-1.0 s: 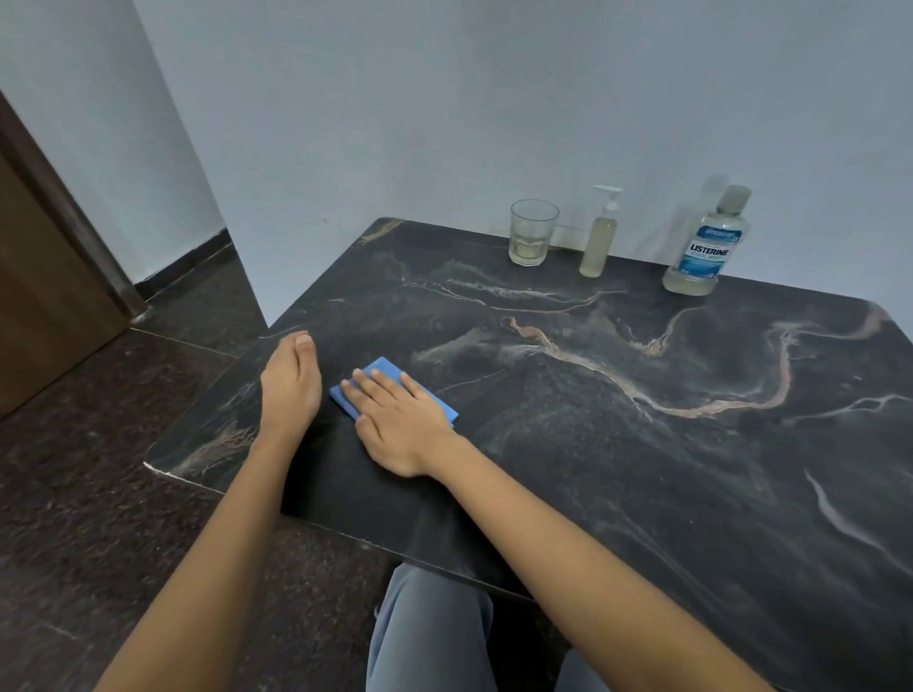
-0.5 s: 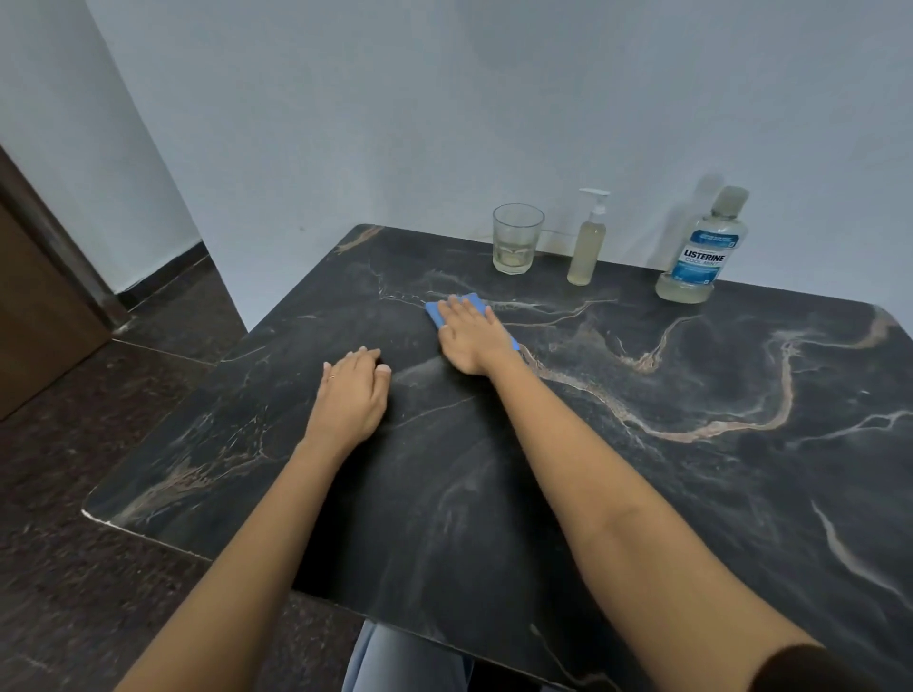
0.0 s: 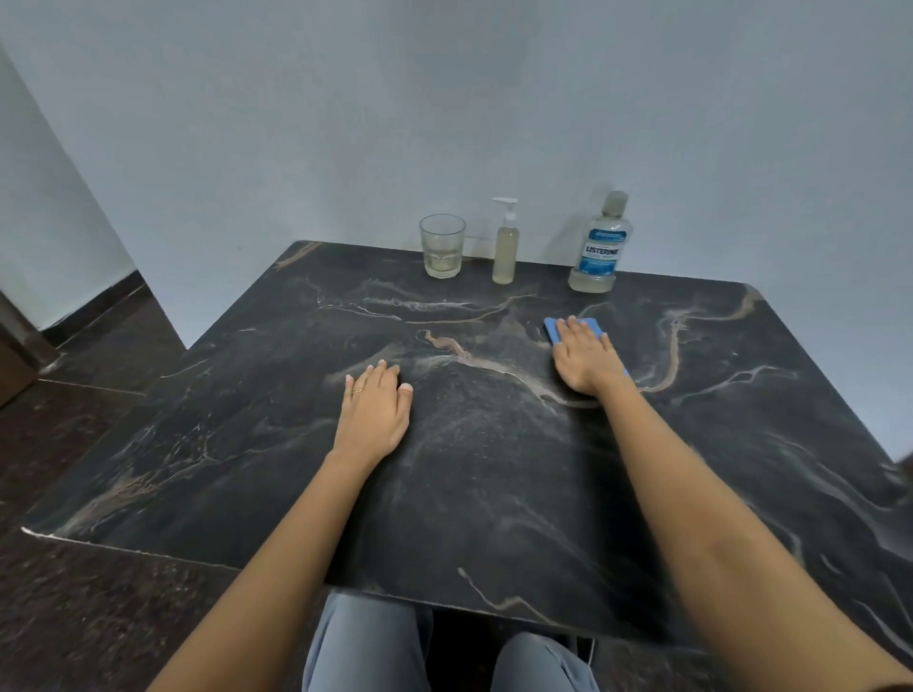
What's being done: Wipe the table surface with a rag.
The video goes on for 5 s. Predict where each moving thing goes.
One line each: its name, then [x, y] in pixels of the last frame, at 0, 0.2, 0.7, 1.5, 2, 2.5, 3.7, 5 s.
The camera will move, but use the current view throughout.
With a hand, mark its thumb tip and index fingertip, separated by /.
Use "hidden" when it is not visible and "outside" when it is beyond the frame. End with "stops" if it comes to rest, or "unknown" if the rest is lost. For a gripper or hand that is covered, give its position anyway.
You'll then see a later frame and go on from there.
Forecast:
blue folded rag: [576, 340] [644, 410] [475, 521] [591, 476] [339, 502] [429, 369] outside [908, 513]
left hand: [403, 385]/[396, 368] [415, 403]/[408, 383] [350, 439]/[345, 417] [271, 452]/[267, 433] [246, 446]/[253, 422] [288, 454]/[291, 424] [590, 480]/[576, 445] [499, 407]/[483, 396]
right hand: [565, 345]/[568, 324] [612, 406]/[615, 375] [426, 538]/[431, 476] [550, 471]/[558, 429] [294, 523]/[285, 470] [401, 372]/[405, 344] [893, 595]/[886, 538] [868, 491]/[872, 454]

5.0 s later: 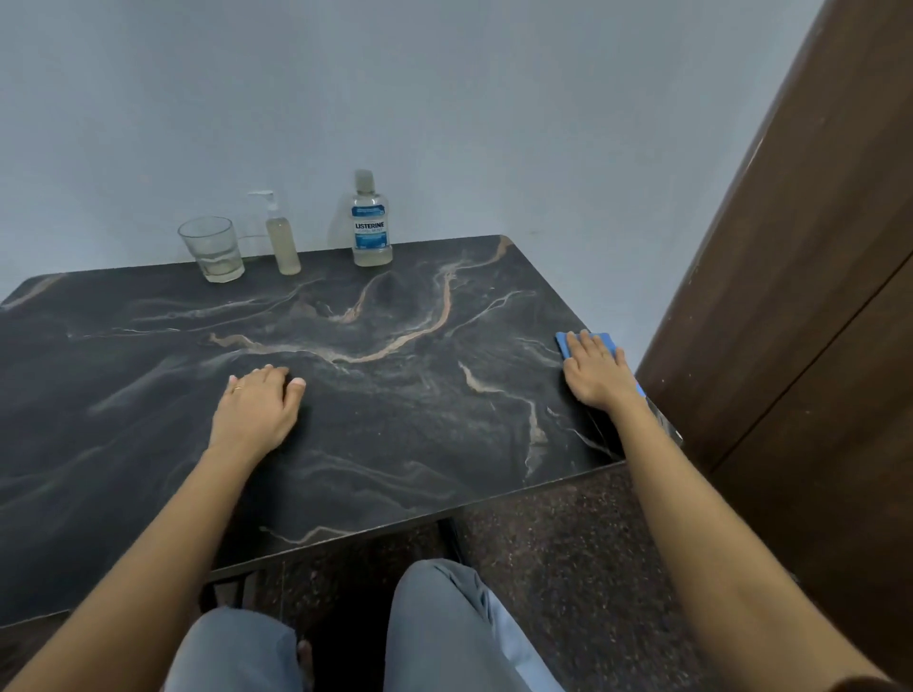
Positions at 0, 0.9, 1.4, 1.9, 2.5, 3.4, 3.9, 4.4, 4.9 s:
blue folded rag: [596, 362] [275, 345] [353, 365] [407, 289] [91, 415] [112, 543] [97, 322] [84, 241] [107, 282]
left hand: [286, 379]/[276, 376] [166, 365]/[179, 361] [140, 388]/[117, 380] [76, 400]/[63, 394] outside outside [7, 375]/[26, 403] [63, 364]/[57, 367] [60, 364]/[58, 367]
right hand: [571, 355]/[573, 331] [245, 362]/[245, 335] [354, 367]/[341, 346] [390, 300]/[397, 282] [45, 457]/[24, 426] [119, 525]/[45, 547] [100, 298]/[84, 301] [121, 235]/[108, 237] [120, 296]/[120, 298]

